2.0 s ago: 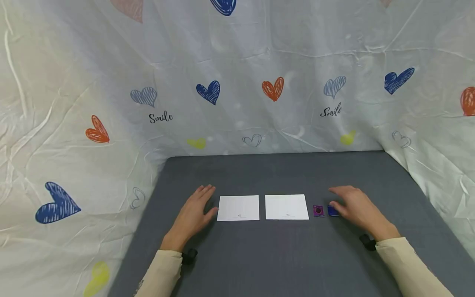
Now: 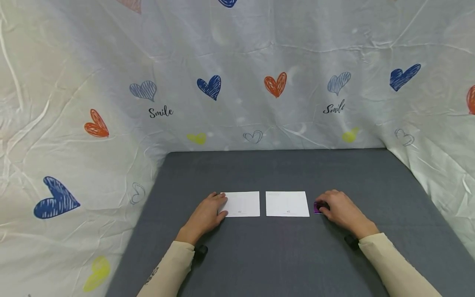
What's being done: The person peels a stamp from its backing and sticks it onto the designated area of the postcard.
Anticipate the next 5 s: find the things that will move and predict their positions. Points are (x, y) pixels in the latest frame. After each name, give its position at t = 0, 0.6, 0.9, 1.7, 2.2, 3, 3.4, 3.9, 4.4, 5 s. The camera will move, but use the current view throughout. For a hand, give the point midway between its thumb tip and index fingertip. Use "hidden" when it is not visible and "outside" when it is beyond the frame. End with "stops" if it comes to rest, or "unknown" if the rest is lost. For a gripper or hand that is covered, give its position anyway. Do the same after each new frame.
purple stamp: (318, 208) (321, 208) (319, 206) (299, 203) (281, 204) (273, 208) (271, 206) (270, 207) stops
left hand: (214, 204) (214, 204) (213, 204) (214, 204) (214, 204) (214, 202) (217, 198) (229, 199) (245, 202) (250, 207)
right hand: (302, 203) (304, 199) (302, 197) (283, 195) (265, 197) (257, 201) (256, 200) (254, 199) stops

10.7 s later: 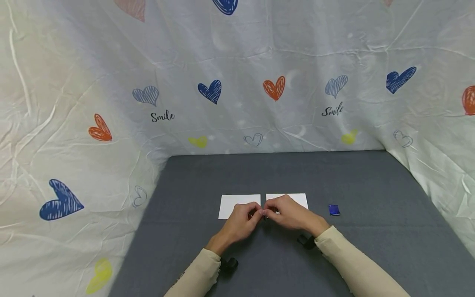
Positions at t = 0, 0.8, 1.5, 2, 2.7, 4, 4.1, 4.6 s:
white stamp backing paper: hidden hidden hidden (268, 211) (271, 212) (294, 214) (296, 215) (309, 225)
right hand: (249, 213) (250, 212) (251, 212) (254, 211) (259, 208) (284, 211) (287, 212) (301, 220)

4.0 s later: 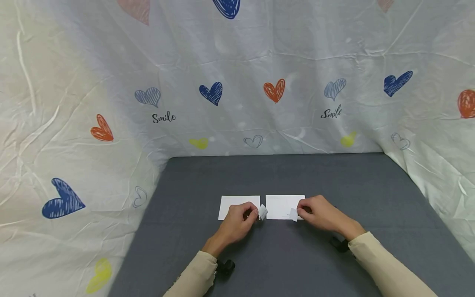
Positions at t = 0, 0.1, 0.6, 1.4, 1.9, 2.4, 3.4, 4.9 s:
white stamp backing paper: (294, 214) (296, 216) (309, 225) (320, 236) (320, 236) (320, 236) hidden hidden
right hand: (284, 212) (286, 213) (300, 221) (311, 230) (310, 225) (296, 216) (266, 215) (251, 216)

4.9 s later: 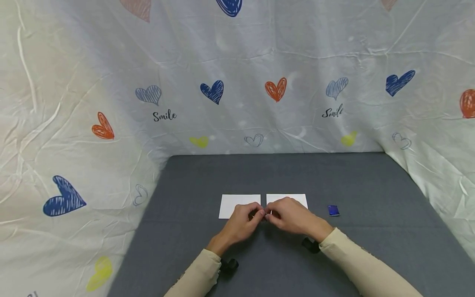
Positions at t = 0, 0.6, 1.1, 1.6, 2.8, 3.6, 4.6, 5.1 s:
purple stamp: (266, 213) (264, 214) (264, 215) (263, 216) (254, 194) (254, 194) (255, 200) (256, 199)
left hand: (250, 212) (245, 206) (246, 208) (245, 208) (236, 188) (237, 188) (237, 193) (237, 194)
right hand: (251, 215) (254, 215) (255, 213) (254, 209) (244, 190) (245, 191) (247, 195) (247, 195)

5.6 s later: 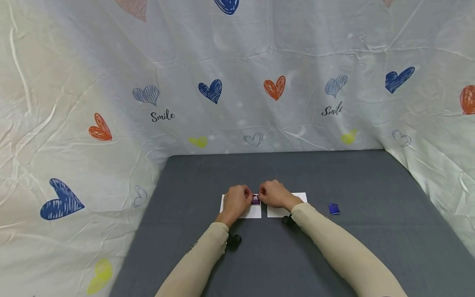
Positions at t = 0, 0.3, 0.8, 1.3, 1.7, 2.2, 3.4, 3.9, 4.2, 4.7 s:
left hand: (237, 194) (236, 194) (235, 193) (238, 196) (239, 198) (238, 198) (237, 186) (251, 186) (258, 191) (266, 201)
right hand: (246, 194) (246, 195) (247, 195) (245, 195) (244, 198) (244, 198) (264, 187) (288, 186) (299, 189) (313, 200)

